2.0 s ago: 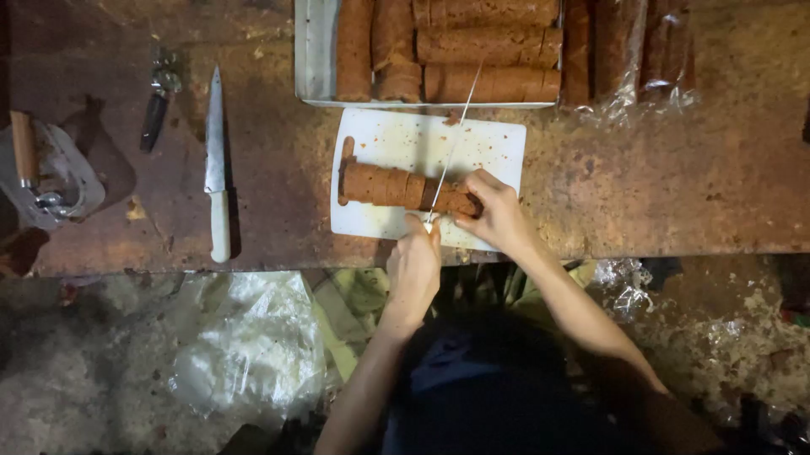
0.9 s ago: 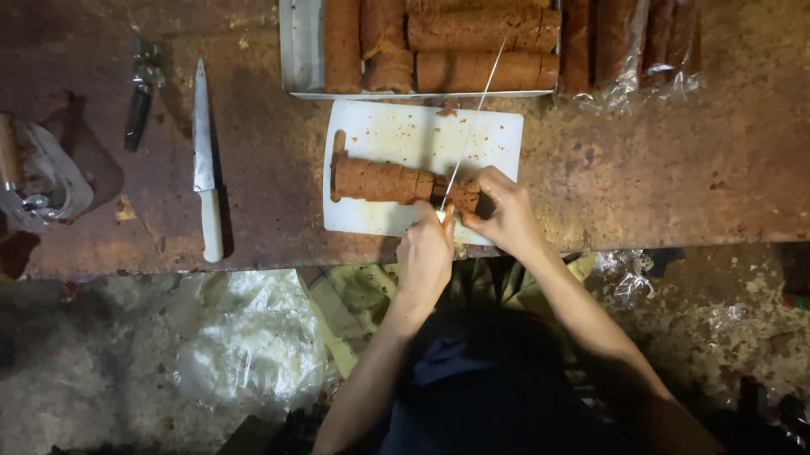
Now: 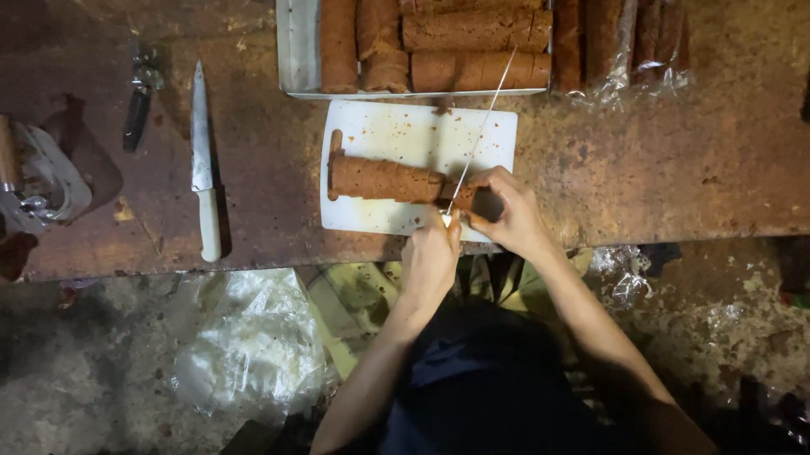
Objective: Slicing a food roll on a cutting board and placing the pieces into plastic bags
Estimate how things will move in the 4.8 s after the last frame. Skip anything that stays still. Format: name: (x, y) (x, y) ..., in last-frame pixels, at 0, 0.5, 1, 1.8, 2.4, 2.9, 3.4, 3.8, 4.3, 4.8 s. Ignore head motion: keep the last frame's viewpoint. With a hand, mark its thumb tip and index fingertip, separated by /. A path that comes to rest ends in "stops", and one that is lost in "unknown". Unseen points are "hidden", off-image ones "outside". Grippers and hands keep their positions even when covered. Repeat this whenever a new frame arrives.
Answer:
white-handled knife: (461, 181) (445, 217) (456, 205) (273, 201) stops
brown food roll: (401, 182) (401, 184) (406, 177) (401, 173) outside (304, 45) stops
brown food roll: hidden hidden hidden hidden hidden hidden outside outside (424, 197) (415, 156)
clear plastic wrapper: hidden hidden hidden hidden hidden hidden outside outside (411, 203) (235, 269)
left hand: (460, 223)/(440, 226) (438, 257)/(427, 271) (439, 247)/(427, 251) (362, 205)/(310, 159) (282, 96)/(242, 61) (281, 118)/(257, 97) (291, 159)/(293, 157) (289, 224)/(292, 227) (377, 179)/(386, 176) (219, 384)/(208, 392)
right hand: (465, 214)/(471, 190) (462, 210)/(467, 190) (470, 207)/(484, 182) (449, 202)/(433, 155) outside outside outside outside (414, 228)/(418, 183) (435, 200)/(412, 155)

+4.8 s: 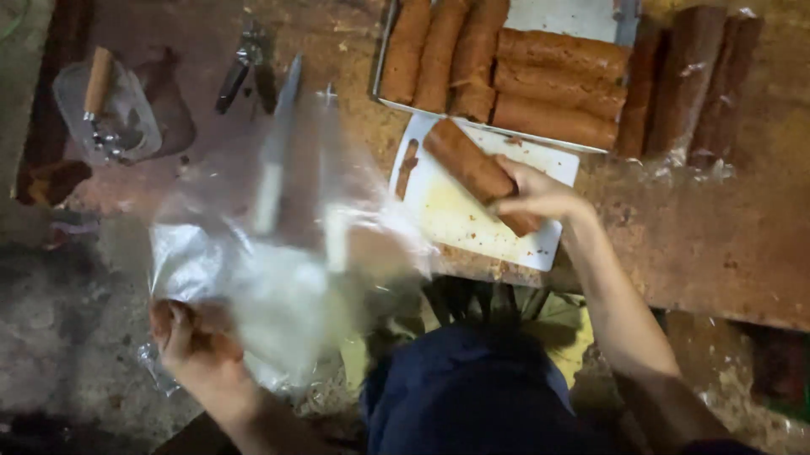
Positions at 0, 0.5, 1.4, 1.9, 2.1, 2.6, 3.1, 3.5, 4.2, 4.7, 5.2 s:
white-handled knife: (333, 190) (333, 190) (413, 200) (426, 194) (407, 254) (444, 187) (411, 268) (449, 210) (420, 274) (475, 192) (432, 273)
brown food roll: (481, 177) (468, 198) (480, 202) stops
clear plastic wrapper: (285, 240) (231, 351) (237, 335) stops
left hand: (246, 346)/(234, 351) (270, 396)/(263, 385) (421, 237)/(402, 236) (427, 230)/(414, 236) (403, 288)/(390, 292) (444, 220)/(428, 225) (411, 317)/(385, 299) (450, 245)/(432, 249) (416, 328)/(421, 324) (476, 218)/(461, 225) (423, 338)/(412, 311)
right hand: (492, 219)/(476, 175) (462, 217)/(459, 170) (445, 217)/(452, 184) (444, 214)/(453, 186) (447, 210)/(452, 182) (461, 219)/(468, 186) (459, 217)/(466, 188) (472, 222)/(481, 192) (478, 231)/(481, 191) (489, 227)/(497, 202) (494, 230)/(499, 199)

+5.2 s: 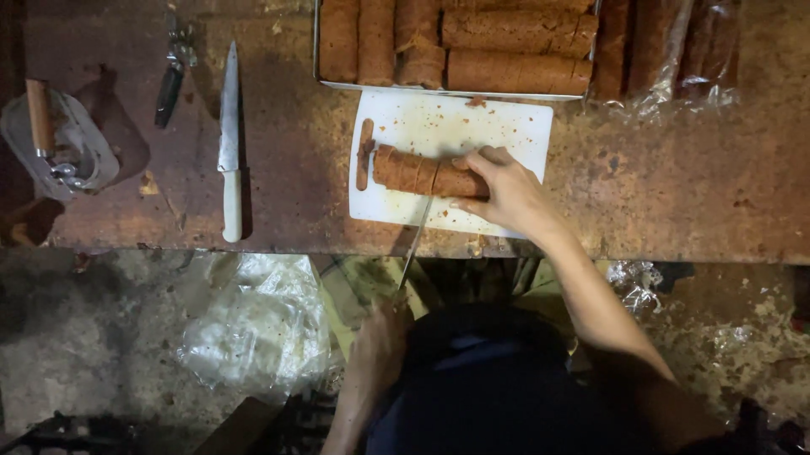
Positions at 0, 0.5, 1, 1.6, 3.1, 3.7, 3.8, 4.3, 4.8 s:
white-handled knife: (410, 257) (459, 161) (422, 259) (478, 170) (440, 269) (514, 185) (513, 185) (438, 268) (319, 156)
left hand: (406, 325)/(392, 299) (462, 193)/(445, 200) (413, 313)/(405, 309) (475, 201)/(458, 207) (430, 311)/(415, 318) (509, 216)/(490, 218) (505, 220)/(487, 222) (431, 301)/(407, 298) (378, 206)/(334, 177)
right hand: (459, 207)/(460, 172) (467, 207)/(476, 179) (465, 197)/(479, 174) (485, 212)/(494, 186) (501, 209)/(515, 188) (511, 220)/(523, 193) (508, 217)/(518, 194) (527, 215)/(536, 186) (487, 212)/(485, 169)

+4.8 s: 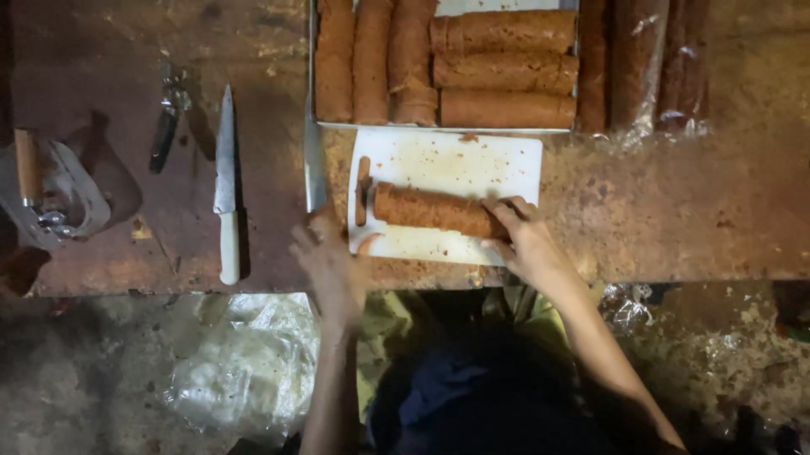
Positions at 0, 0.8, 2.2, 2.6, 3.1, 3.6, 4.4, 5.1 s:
white-handled knife: (314, 196) (317, 207) (317, 207) (317, 207) (317, 207) (317, 207) (375, 223) (384, 282)
brown food roll: (443, 212) outside outside outside hidden hidden hidden hidden
brown food roll: (637, 63) (637, 63) (456, 229) (476, 208) (459, 196) (458, 199) (454, 208) (452, 211)
clear plastic wrapper: (637, 63) (637, 63) (455, 235) (438, 229) (205, 344) (244, 380) stops
left hand: (375, 243)/(331, 217) outside (427, 210)/(431, 213) (413, 226)/(411, 218) (211, 406)/(205, 412) (291, 351)/(283, 358) (386, 265)/(371, 259) (399, 322)/(375, 324)
right hand: (483, 246)/(480, 204) outside (431, 253)/(447, 201) (462, 210)/(470, 185) (442, 229)/(419, 177) (432, 236)/(414, 188) (411, 243)/(402, 201) (408, 234)/(407, 200)

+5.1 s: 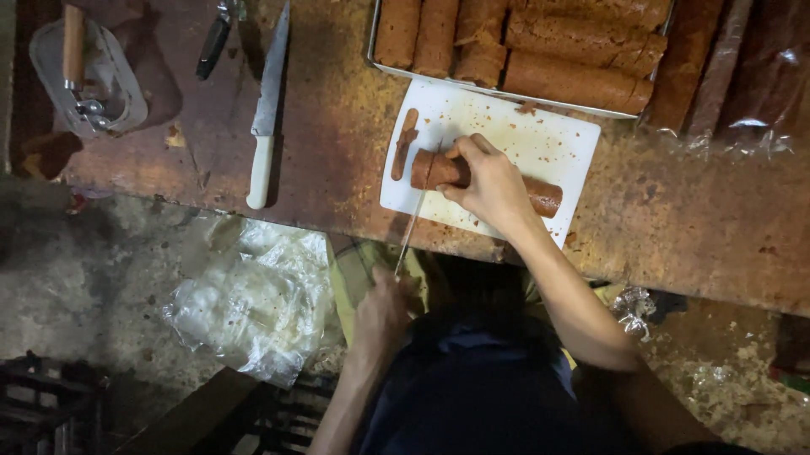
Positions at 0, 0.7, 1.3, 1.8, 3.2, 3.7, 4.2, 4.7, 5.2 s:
white-handled knife: (406, 240) (438, 178) (416, 248) (463, 171) (450, 225) (471, 194) (479, 209) (486, 202) (505, 202)
left hand: (413, 281)/(388, 279) (433, 226)/(418, 224) (406, 297)/(386, 283) (458, 203)/(441, 211) (439, 269)/(431, 277) (461, 236)/(441, 239) (467, 254)/(450, 263) (470, 247)/(451, 250) (489, 242)/(468, 250)
right hand: (444, 195)/(450, 158) (457, 202)/(469, 164) (461, 201)/(467, 162) (472, 201)/(484, 168) (486, 205)/(500, 176) (502, 218)/(510, 183) (499, 210)/(515, 184) (516, 221)/(528, 195) (515, 220)/(533, 199)

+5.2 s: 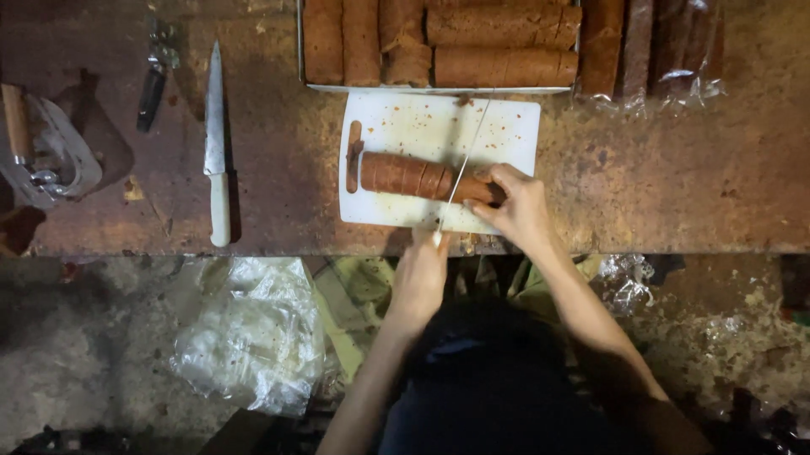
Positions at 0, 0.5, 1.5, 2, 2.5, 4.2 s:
white-handled knife: (452, 196) (449, 214) (459, 224) (503, 192) (457, 255) (278, 181)
brown food roll: (432, 179) (438, 183) (442, 180) (441, 181) (439, 178) outside
left hand: (450, 238)/(433, 249) (446, 254)/(425, 264) (450, 266)/(433, 281) (493, 224)/(470, 227) (445, 294)/(422, 291) outside
right hand: (472, 211)/(484, 188) (487, 216)/(494, 189) (492, 222)/(507, 192) (499, 214)/(511, 199) (504, 209)/(512, 192) outside

